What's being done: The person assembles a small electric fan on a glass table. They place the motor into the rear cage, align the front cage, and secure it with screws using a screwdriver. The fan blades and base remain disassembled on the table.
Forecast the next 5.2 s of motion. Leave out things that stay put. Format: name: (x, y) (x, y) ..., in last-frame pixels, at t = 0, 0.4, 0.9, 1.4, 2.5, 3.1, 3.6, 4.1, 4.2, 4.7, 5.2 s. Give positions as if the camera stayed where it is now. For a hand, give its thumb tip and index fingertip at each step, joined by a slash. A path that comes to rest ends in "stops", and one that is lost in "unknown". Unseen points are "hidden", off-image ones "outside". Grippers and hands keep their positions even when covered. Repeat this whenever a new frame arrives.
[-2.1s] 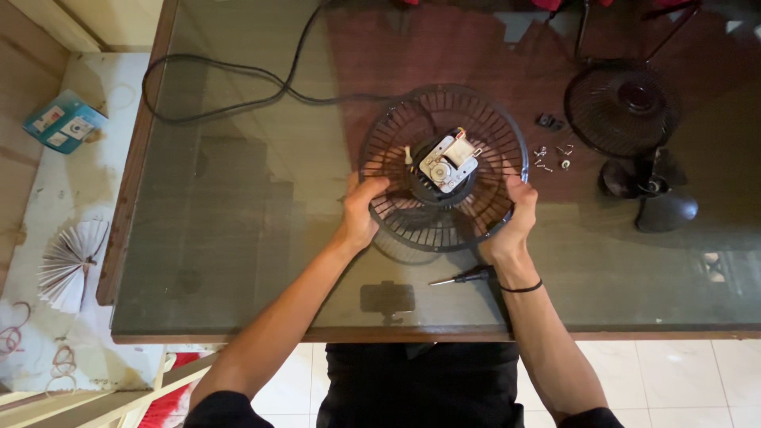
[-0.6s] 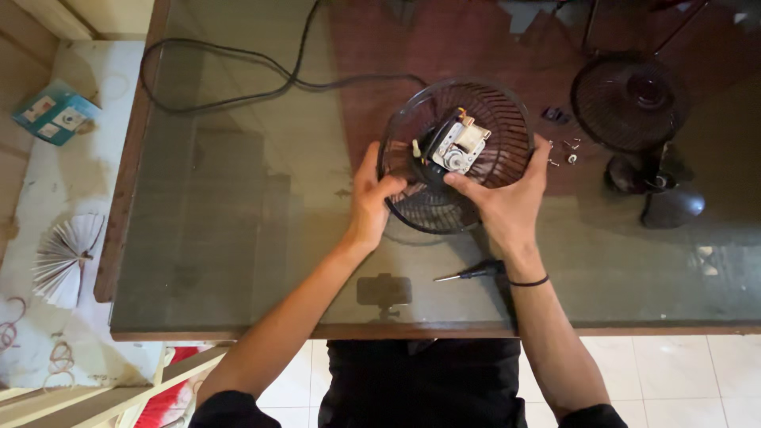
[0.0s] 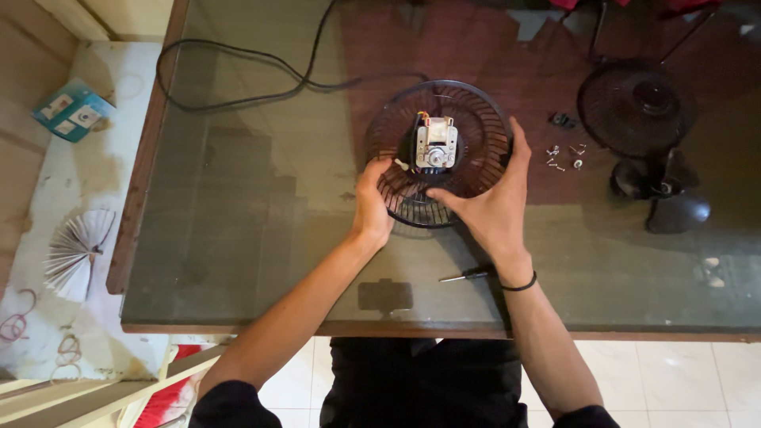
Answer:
black rear fan cage with motor and cord: (439, 152) (440, 153) (443, 155) (442, 156) (436, 155) (453, 177) (438, 163) (440, 166) (443, 166) (441, 158) (434, 160)
left hand: (384, 155)/(400, 158) (403, 170)/(409, 164) (410, 171)/(413, 164) (409, 171)/(419, 166) (386, 171)/(408, 163) (400, 193)/(410, 193) (388, 186)/(396, 177) (386, 182)/(390, 185) (392, 186)/(393, 188) (387, 182)/(393, 179) (379, 181)/(382, 186)
right hand: (432, 192)/(511, 120) (440, 184)/(528, 118) (431, 181)/(470, 137) (428, 182)/(466, 135) (428, 186)/(473, 133) (440, 152)/(460, 147) (424, 205)/(440, 129) (436, 198)/(444, 129) (427, 196)/(445, 128) (438, 178)/(460, 126) (486, 144)/(492, 154)

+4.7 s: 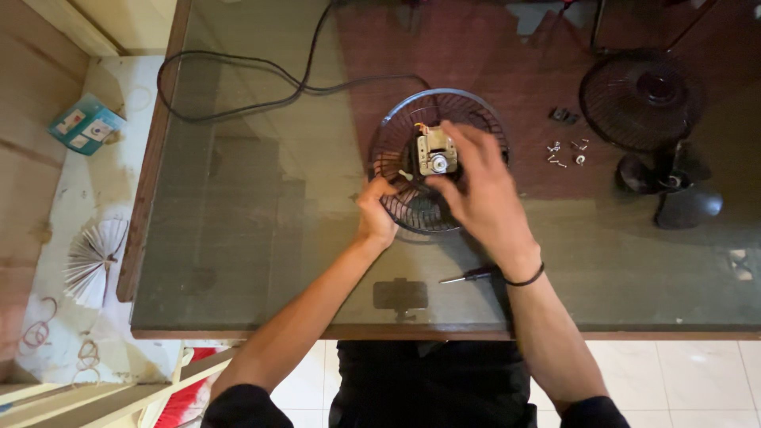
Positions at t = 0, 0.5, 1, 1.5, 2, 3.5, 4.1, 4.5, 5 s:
black rear fan cage with motor and cord: (439, 160) (434, 162) (440, 165) (436, 164) (432, 166) (423, 162) (429, 180) (420, 163) (436, 159)
left hand: (388, 185)/(394, 182) (380, 185)/(383, 189) (380, 157)/(404, 157) (379, 159)/(401, 152) (365, 165)/(372, 164) (382, 151)/(384, 138) (383, 148)/(380, 155) (383, 150)/(382, 140) (411, 181)/(392, 143)
right hand: (435, 181)/(455, 129) (483, 145)/(491, 155) (497, 140)/(483, 153) (488, 144)/(500, 153) (508, 143)/(462, 147) (443, 173)/(457, 144) (449, 194)/(449, 168) (486, 205)/(455, 157) (477, 166)/(512, 142)

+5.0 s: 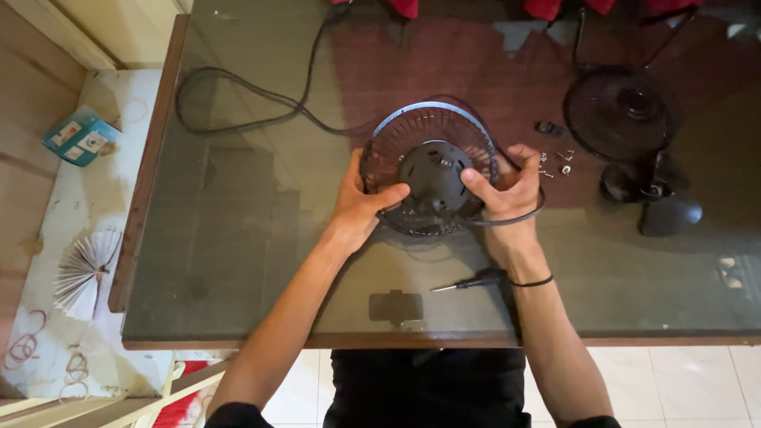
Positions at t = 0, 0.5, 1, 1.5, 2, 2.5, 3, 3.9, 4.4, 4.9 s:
black rear fan cage with motor and cord: (429, 169) (427, 174) (423, 174) (424, 175) (428, 173) (426, 173) (423, 172) (418, 170) stops
left hand: (405, 190)/(387, 154) (407, 184)/(392, 156) (410, 189)/(397, 146) (409, 185)/(396, 142) (420, 197)/(392, 144) (414, 190)/(395, 145) (408, 183)/(392, 152) (403, 175)/(385, 152) stops
right hand: (469, 176)/(503, 153) (458, 183)/(481, 129) (455, 181)/(478, 125) (454, 182)/(479, 123) (457, 176)/(483, 125) (454, 176)/(477, 129) (453, 186)/(472, 123) (450, 180)/(471, 133) (530, 246)/(521, 236) (546, 178)/(550, 170)

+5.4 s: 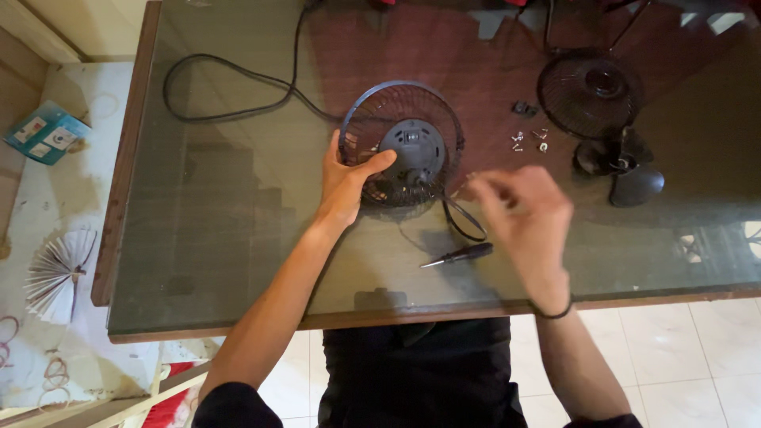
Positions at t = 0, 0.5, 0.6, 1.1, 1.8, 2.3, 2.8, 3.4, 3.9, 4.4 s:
right hand: (475, 184)/(482, 177) (405, 191)/(414, 184) (402, 186)/(413, 180) (399, 184)/(406, 176) (390, 182)/(406, 173) (400, 190)/(399, 182) (397, 185)/(404, 180) (395, 182)/(397, 175) (396, 189)/(395, 178) (402, 187)/(403, 179)

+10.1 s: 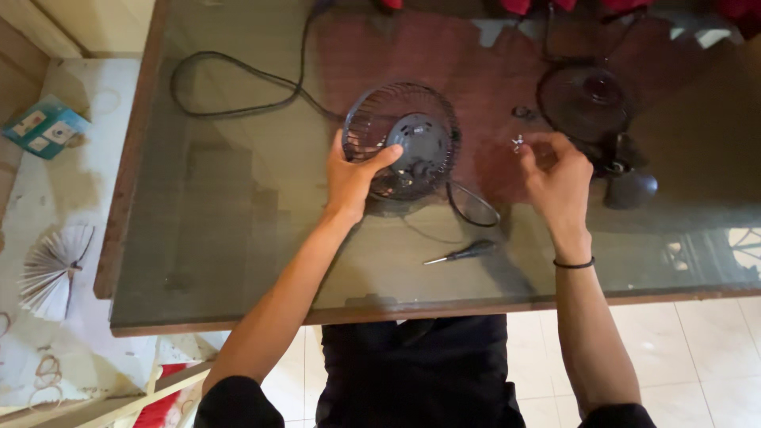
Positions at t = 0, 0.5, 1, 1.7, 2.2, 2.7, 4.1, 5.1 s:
small silver screw: (517, 150) (517, 150) (503, 160) (440, 182) (440, 180) (439, 179) (441, 180) (439, 173)
right hand: (524, 148)/(528, 141) (537, 166)/(543, 157) (511, 164)/(516, 156) (447, 185)/(455, 180) (441, 184)/(450, 178) (444, 188)/(445, 177) (446, 186)/(448, 176) (452, 179)/(459, 162)

